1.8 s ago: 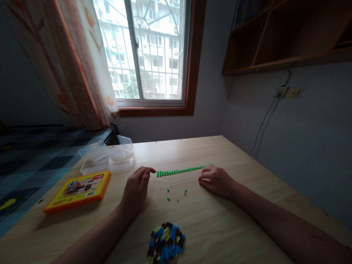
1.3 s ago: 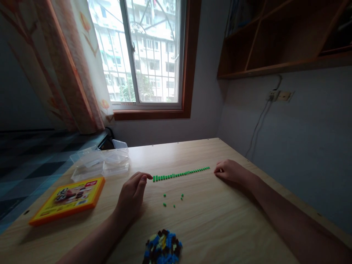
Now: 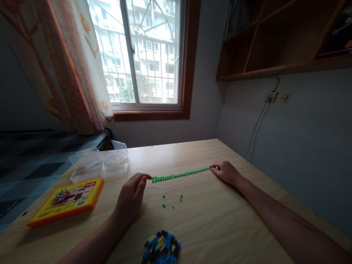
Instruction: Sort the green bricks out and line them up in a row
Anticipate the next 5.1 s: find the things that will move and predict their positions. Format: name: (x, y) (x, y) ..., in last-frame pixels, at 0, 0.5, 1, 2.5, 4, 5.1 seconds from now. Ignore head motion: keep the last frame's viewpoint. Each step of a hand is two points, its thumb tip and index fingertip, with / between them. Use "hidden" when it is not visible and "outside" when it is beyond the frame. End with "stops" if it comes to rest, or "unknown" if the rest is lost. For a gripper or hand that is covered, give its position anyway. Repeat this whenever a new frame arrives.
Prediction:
small green brick: (181, 197) (181, 197) (181, 197) (180, 197) (213, 174) (212, 167)
left hand: (145, 178)/(151, 180) (159, 197)/(164, 199) (163, 196)/(165, 201) (165, 199)/(168, 200) (161, 190)/(165, 190) (161, 190)/(165, 191)
right hand: (212, 168)/(210, 170) (194, 190)/(189, 192) (188, 198)/(182, 200) (187, 202)/(179, 195) (215, 174)/(214, 178) (213, 166)/(211, 168)

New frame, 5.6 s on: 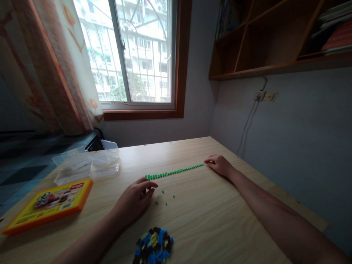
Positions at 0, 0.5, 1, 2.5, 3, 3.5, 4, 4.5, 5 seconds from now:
small green brick: (163, 192) (163, 192) (163, 192) (209, 169) (206, 164) (205, 164) (205, 165) stops
left hand: (153, 189)/(158, 190) (153, 190)/(158, 191) (153, 192)/(159, 193) (149, 192)/(157, 186) (150, 192)/(157, 188) (150, 192)/(157, 188) (151, 190)/(156, 192) (149, 187)/(150, 191) (153, 193)/(154, 197)
right hand: (206, 163)/(204, 164) (206, 164)/(204, 166) (191, 175)/(188, 175) (211, 171)/(209, 173) (207, 164)/(205, 165) (206, 164)/(205, 165) (202, 165)/(201, 167) (183, 201)/(175, 199) (181, 198)/(181, 202)

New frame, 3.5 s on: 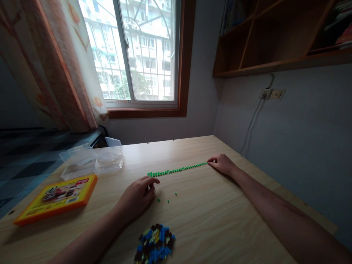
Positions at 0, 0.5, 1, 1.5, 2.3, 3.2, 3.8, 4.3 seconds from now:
small green brick: (176, 194) (176, 194) (176, 194) (180, 196) (186, 193) (204, 162) (209, 162) (209, 163)
left hand: (152, 189)/(159, 185) (153, 187)/(158, 189) (151, 184)/(152, 188) (155, 190)/(156, 194) (158, 201)/(160, 202) (156, 198)/(159, 201) (157, 194)/(160, 197) (158, 194)/(159, 197)
right hand: (209, 163)/(207, 163) (204, 164)/(203, 165) (185, 198)/(177, 196) (183, 196)/(183, 200) (189, 194)/(187, 197) (205, 163)/(204, 164) (211, 162)/(209, 162) (210, 163)/(209, 163)

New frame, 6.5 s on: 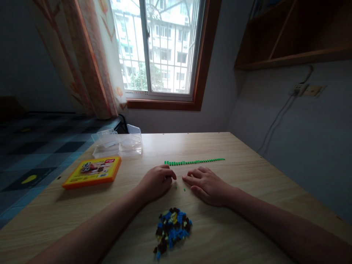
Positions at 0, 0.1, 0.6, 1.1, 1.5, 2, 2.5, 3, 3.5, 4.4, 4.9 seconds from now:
small green brick: hidden hidden (208, 172) (225, 157) (224, 157) (225, 157) (225, 158) (226, 158) (226, 158) (226, 158) hidden
right hand: (191, 189)/(183, 181) (193, 187)/(185, 183) (211, 172)/(210, 175) (227, 157)/(225, 159) (226, 157)/(224, 158) (227, 158)/(225, 158) (225, 154)/(224, 157) (186, 200)/(176, 186) (194, 185)/(186, 182) (225, 150)/(222, 151) (227, 159)/(224, 159)

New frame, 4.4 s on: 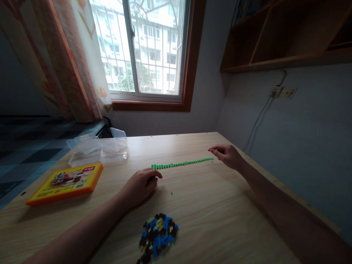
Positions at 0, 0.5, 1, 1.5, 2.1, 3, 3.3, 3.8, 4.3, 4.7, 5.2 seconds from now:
small green brick: (172, 193) (172, 193) (172, 193) (172, 193) (172, 193) (172, 193) (172, 193) (175, 195) (189, 175) (195, 164) (215, 157)
right hand: (211, 151)/(209, 151) (214, 160)/(212, 160) (217, 161)/(214, 162) (217, 159)/(215, 160) (216, 157)/(214, 158) (211, 156)/(210, 156) (183, 193)/(177, 191) (178, 196)/(176, 198) (190, 175)/(192, 177) (197, 166)/(197, 167) (216, 158)/(215, 158)

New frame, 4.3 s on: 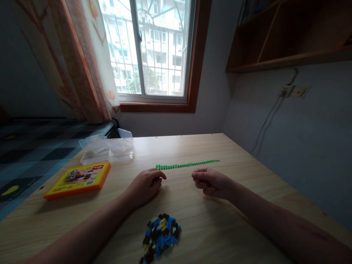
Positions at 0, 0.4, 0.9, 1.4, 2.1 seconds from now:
small green brick: (193, 176) (199, 165) (220, 158) stops
left hand: (159, 180)/(166, 181) (159, 180)/(165, 182) (159, 179)/(165, 181) (159, 179)/(165, 182) (153, 172)/(157, 174)
right hand: (194, 176)/(196, 178) (201, 167)/(201, 168) (221, 159)/(220, 160) stops

